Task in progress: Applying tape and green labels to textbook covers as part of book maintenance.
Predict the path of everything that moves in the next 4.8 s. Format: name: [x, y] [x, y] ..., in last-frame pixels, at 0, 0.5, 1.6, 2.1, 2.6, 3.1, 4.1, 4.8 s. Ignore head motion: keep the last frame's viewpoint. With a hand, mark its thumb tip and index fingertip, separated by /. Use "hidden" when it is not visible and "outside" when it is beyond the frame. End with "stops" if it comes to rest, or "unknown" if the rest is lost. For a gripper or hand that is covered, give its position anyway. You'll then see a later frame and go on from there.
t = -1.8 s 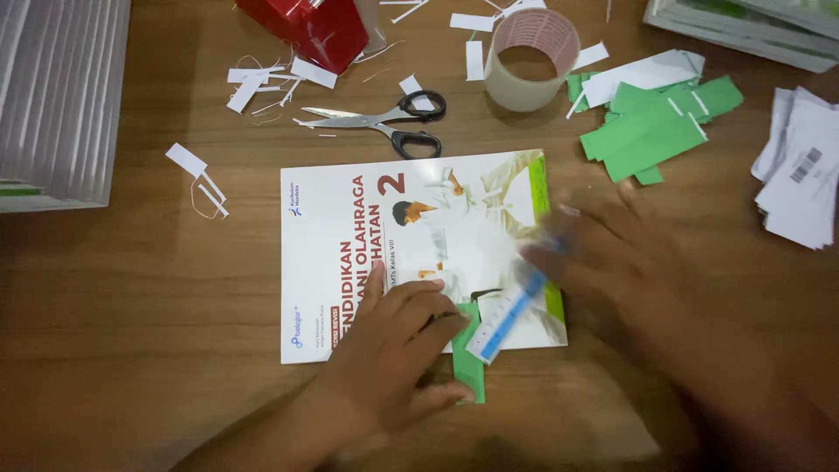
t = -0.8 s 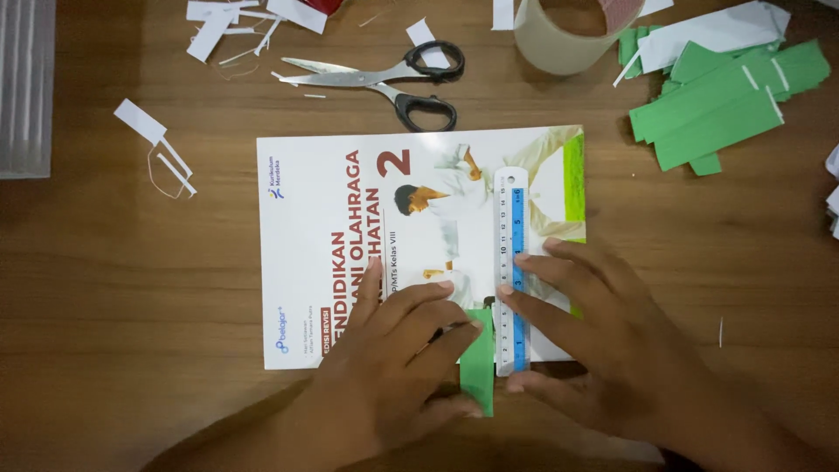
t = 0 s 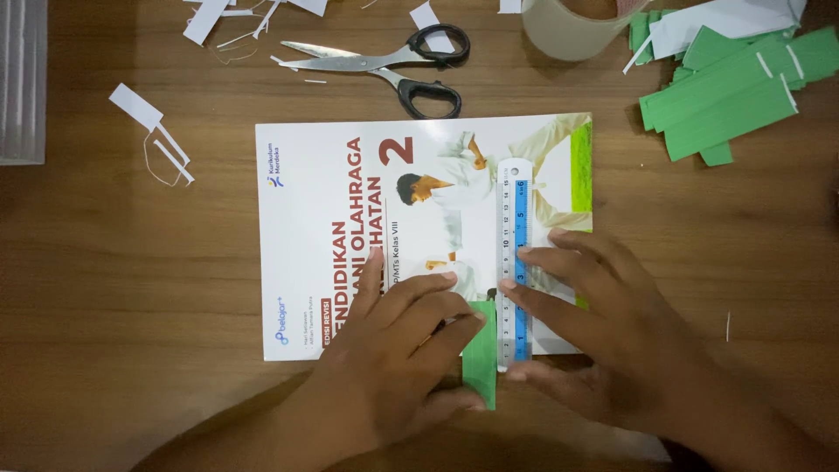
green paper label: [480, 355] [480, 358] [479, 358] [479, 357] [473, 360] [470, 333] hidden hidden
blue and white ruler: [514, 265] [514, 266] [512, 268] [511, 266] [521, 205] [497, 201] stops
left hand: [483, 408]/[478, 324] [487, 414]/[480, 328] [487, 411]/[480, 327] [486, 411]/[480, 326] [486, 423]/[473, 325] [446, 343]/[461, 315] [444, 285]/[454, 279] [445, 298]/[451, 289]
right hand: [511, 378]/[505, 292] [509, 373]/[506, 293] [516, 375]/[503, 292] [517, 373]/[503, 292] [525, 286]/[517, 226] [464, 77]/[467, 22] outside outside

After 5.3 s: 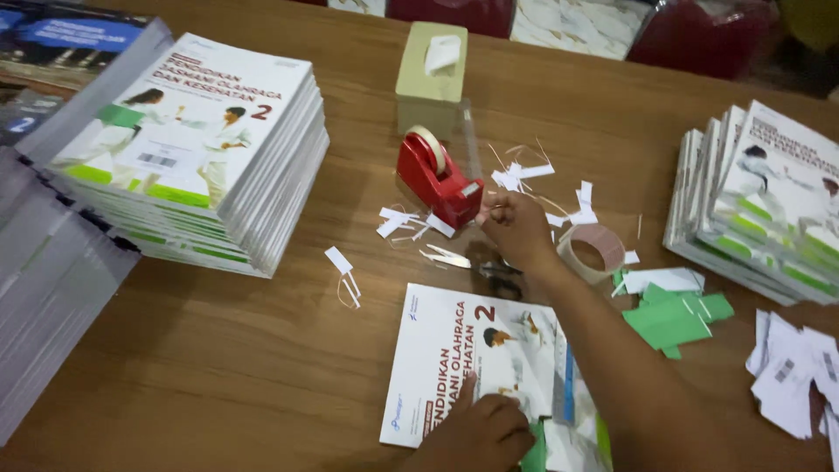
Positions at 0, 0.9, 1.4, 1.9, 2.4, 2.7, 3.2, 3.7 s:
green paper label: [534, 454] outside [550, 469] [550, 469] [550, 468] [550, 468] [551, 470] outside
blue and white ruler: [564, 361] [564, 361] [564, 361] [564, 361] [564, 361] [564, 361] [572, 354] [556, 317]
left hand: [518, 461]/[526, 439] outside/[548, 446] outside/[546, 447] outside/[547, 445] outside/[548, 443] outside/[547, 445] outside/[548, 446] outside/[547, 414]
right hand: [484, 224]/[486, 209] [594, 457]/[585, 446] [585, 467]/[566, 458] [577, 470]/[559, 426] [565, 468]/[551, 444] [573, 447]/[567, 416] [565, 444]/[572, 425] [576, 350]/[576, 337]

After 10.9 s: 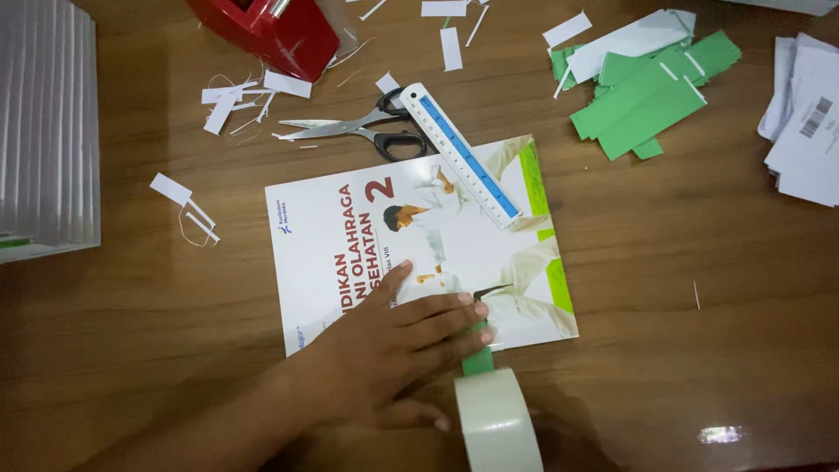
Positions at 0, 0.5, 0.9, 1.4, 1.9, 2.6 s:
white physical education textbook: [419, 260] [419, 260] [419, 260] [414, 243] [428, 211] [436, 336]
green paper label: [477, 357] [477, 357] [477, 357] [462, 316] [507, 209] hidden
wide roll of clear tape: hidden hidden hidden [488, 411] [569, 380] [470, 304]
left hand: [447, 430]/[485, 335] [449, 424]/[490, 338] [451, 430]/[485, 335] [412, 363]/[397, 309] [392, 278]/[317, 260] [394, 274]/[376, 256]

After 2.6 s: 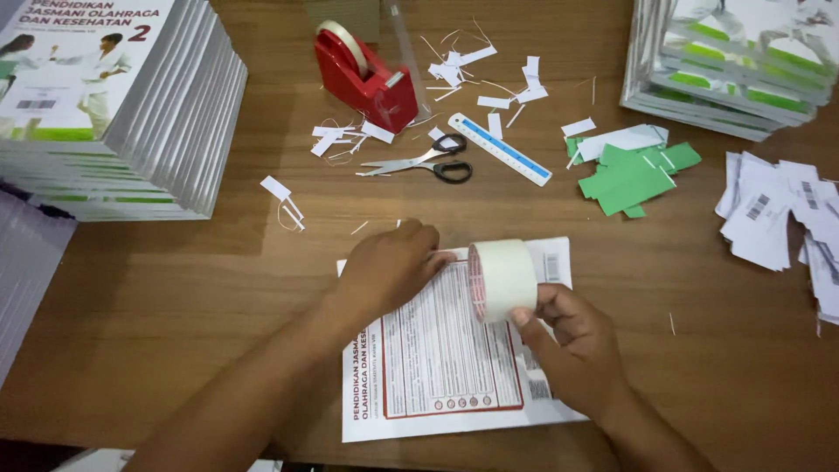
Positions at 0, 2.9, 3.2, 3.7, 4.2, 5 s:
white physical education textbook: [459, 334] [467, 337] [455, 300] [480, 311] [498, 269] [498, 269]
green paper label: hidden [489, 263] [448, 218] [414, 296] [458, 333] [458, 333]
wide roll of clear tape: [502, 281] [509, 310] [479, 247] [454, 259] [460, 272] [452, 257]
left hand: [444, 258]/[430, 246] [459, 297]/[497, 251] [433, 272]/[449, 215] [419, 378]/[404, 291] [477, 420]/[444, 337] [460, 297]/[464, 220]
right hand: [518, 324]/[515, 308] [507, 346]/[502, 315] [475, 314]/[504, 258] [487, 274]/[494, 231] [480, 264]/[474, 243] [508, 213]/[510, 197]

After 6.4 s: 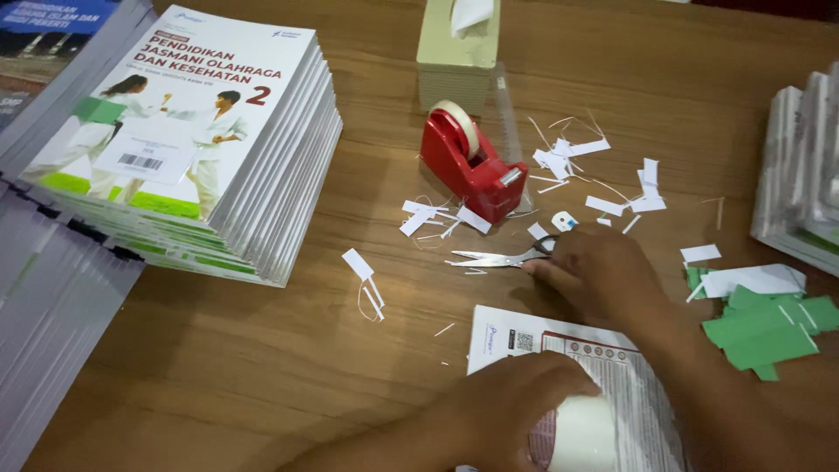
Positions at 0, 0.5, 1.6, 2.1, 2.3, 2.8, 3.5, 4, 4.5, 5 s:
wide roll of clear tape: [577, 437] [572, 441] [586, 451] [586, 442] [584, 429] [578, 424] [581, 419] stops
black-handled scissors: [511, 261] [523, 271] [635, 335] [640, 339] [673, 394] outside outside stops
left hand: [546, 470]/[589, 394] outside/[587, 399] outside/[604, 380] outside/[600, 384] outside/[587, 384] [595, 457]/[573, 378] outside/[576, 378] outside/[576, 378] outside/[578, 377] outside/[577, 375]
right hand: [535, 265]/[552, 270] [566, 292]/[559, 266] [674, 398]/[705, 340] [669, 412]/[701, 357] outside/[698, 422] outside outside outside outside outside

